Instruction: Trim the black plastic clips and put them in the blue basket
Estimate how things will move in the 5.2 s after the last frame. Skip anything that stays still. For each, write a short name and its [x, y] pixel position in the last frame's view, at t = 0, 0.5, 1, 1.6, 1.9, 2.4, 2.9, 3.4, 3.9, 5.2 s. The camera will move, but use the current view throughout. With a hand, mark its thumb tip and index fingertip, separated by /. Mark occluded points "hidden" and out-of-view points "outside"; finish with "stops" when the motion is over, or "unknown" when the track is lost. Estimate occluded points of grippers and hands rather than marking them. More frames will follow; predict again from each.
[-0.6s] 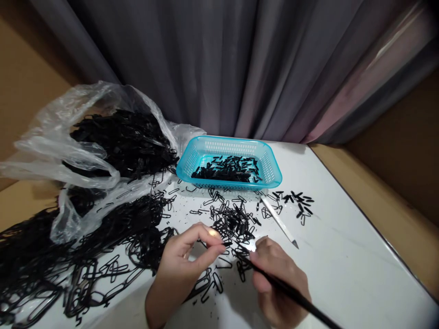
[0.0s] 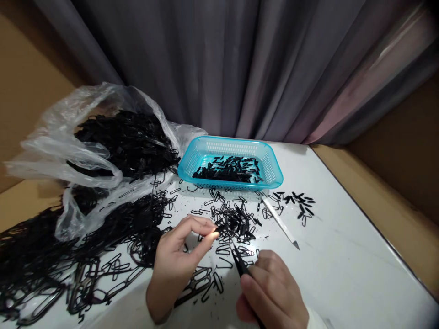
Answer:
black trimming tool: [245, 274] [284, 241] [287, 295] [287, 296] [282, 296] [298, 282] [287, 250] [275, 230] [256, 237] [267, 160]
small black plastic clip: [220, 229] [224, 238] [226, 241] [228, 244] [228, 244] [229, 245] [229, 246] [228, 243] [228, 241] hidden
left hand: [211, 233]/[209, 240] [214, 240]/[214, 244] [217, 242]/[217, 248] [219, 245]/[218, 252] [219, 245]/[218, 252] [219, 246]/[220, 253] [219, 245]/[219, 252] [218, 244]/[218, 251] [219, 244]/[218, 246] [212, 223]/[213, 231]
right hand: [242, 290]/[238, 275] [272, 244]/[256, 242] [264, 286]/[248, 268] [264, 288]/[247, 271] [263, 290]/[244, 274] [266, 276]/[250, 263] [271, 252]/[257, 251] [277, 225]/[264, 234] [245, 239]/[237, 240] [257, 166]/[258, 170]

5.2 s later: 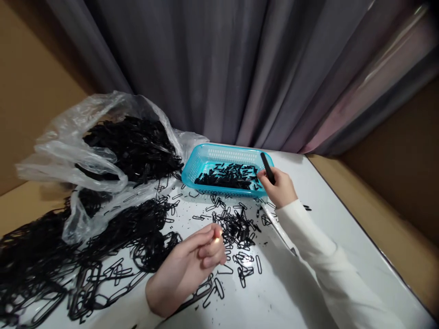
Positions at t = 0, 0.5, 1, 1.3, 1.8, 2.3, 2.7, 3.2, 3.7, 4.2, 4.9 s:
black trimming tool: [268, 169] [245, 191] [238, 218] [261, 245] stops
left hand: [218, 228]/[219, 235] [218, 229]/[218, 224] [197, 208]/[219, 223] [215, 257]/[226, 223] [234, 283]/[232, 223] [215, 250]/[215, 228] [225, 303]/[253, 282] [239, 308]/[250, 273] [239, 306]/[244, 268] [226, 292]/[233, 259] [203, 273]/[207, 228]
right hand: [258, 174]/[259, 178] [235, 191]/[233, 192] [243, 220]/[234, 217] [168, 282]/[176, 228] [242, 200]/[194, 197] outside/[145, 275] [259, 211]/[212, 209] outside/[222, 278] [234, 233]/[234, 248] [222, 271]/[221, 273] [258, 220]/[228, 227]

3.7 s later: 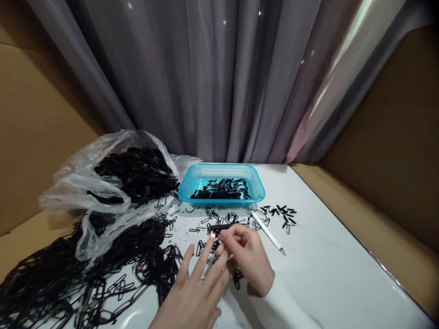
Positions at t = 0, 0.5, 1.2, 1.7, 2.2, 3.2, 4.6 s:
left hand: [232, 301]/[235, 266] [220, 289]/[224, 257] [197, 263]/[198, 225] [181, 229]/[202, 226] [212, 297]/[213, 239] [179, 259]/[172, 215] [179, 303]/[213, 274]
right hand: [219, 229]/[222, 244] [213, 264]/[212, 265] [242, 220]/[218, 228] [212, 277]/[190, 241] [187, 293]/[187, 261] [208, 295]/[211, 327] [228, 241]/[197, 270]

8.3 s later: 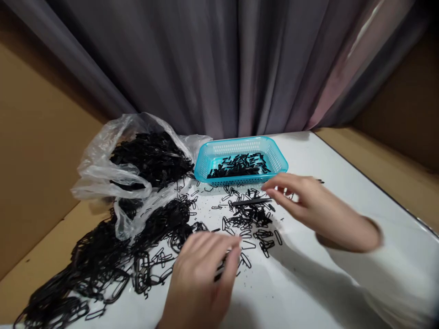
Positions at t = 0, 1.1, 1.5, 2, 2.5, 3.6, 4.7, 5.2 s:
black trimming tool: [250, 202] [266, 188] [276, 200] [277, 201] [277, 206] [273, 229] [278, 230] [279, 229]
left hand: [230, 255]/[235, 246] [235, 208]/[238, 210] [238, 204]/[241, 209] [240, 207]/[242, 212] [240, 209]/[242, 213] [238, 208]/[241, 211] stops
right hand: [274, 188]/[268, 190] [263, 199]/[268, 180] [265, 207]/[265, 198] [265, 208]/[267, 198] [264, 212]/[265, 200] [261, 225]/[256, 215] [266, 227]/[260, 217] [266, 226]/[262, 217]

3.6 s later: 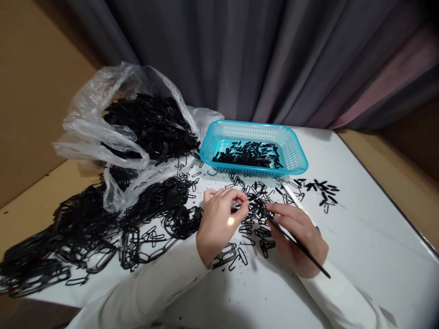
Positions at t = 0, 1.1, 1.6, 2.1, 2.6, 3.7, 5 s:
black trimming tool: [295, 241] [304, 245] [308, 245] [311, 242] [308, 209] [315, 214] [298, 199]
left hand: [246, 202]/[248, 205] [246, 200]/[248, 202] [249, 201]/[252, 205] [249, 202]/[253, 207] [248, 202]/[253, 208] [245, 200]/[249, 194] [246, 200]/[252, 197]
right hand: [270, 227]/[272, 218] [277, 231]/[280, 223] [277, 230]/[284, 224] [279, 226]/[284, 222] [287, 207]/[293, 203] [292, 211]/[302, 208] [290, 200]/[294, 197]

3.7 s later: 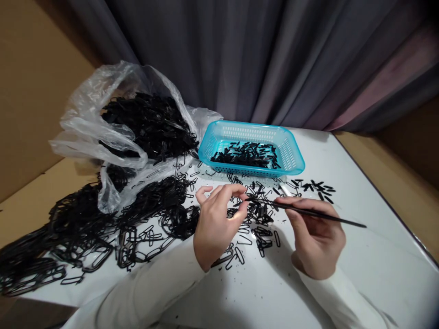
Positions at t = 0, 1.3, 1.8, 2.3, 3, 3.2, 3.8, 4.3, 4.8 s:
black trimming tool: [310, 213] [295, 199] [305, 205] [298, 202] [281, 200] [280, 200] [276, 202] [280, 201] [322, 225]
small black plastic clip: [249, 197] [250, 198] [250, 197] [251, 199] [252, 201] [253, 202] [254, 206] [253, 203] [254, 202]
left hand: [242, 199]/[246, 193] [244, 200]/[250, 197] [243, 200]/[248, 195] [243, 201]/[250, 198] [245, 203]/[251, 200] [246, 204]/[252, 201] [248, 204]/[257, 209] [247, 205]/[254, 205] [246, 206]/[252, 198]
right hand: [289, 211]/[298, 207] [287, 200]/[290, 197] [288, 205]/[294, 199] [287, 202]/[291, 198] [282, 197]/[282, 196] [280, 196]/[280, 196] [276, 198]/[277, 199] [284, 197]/[283, 197] [291, 218]/[300, 216]

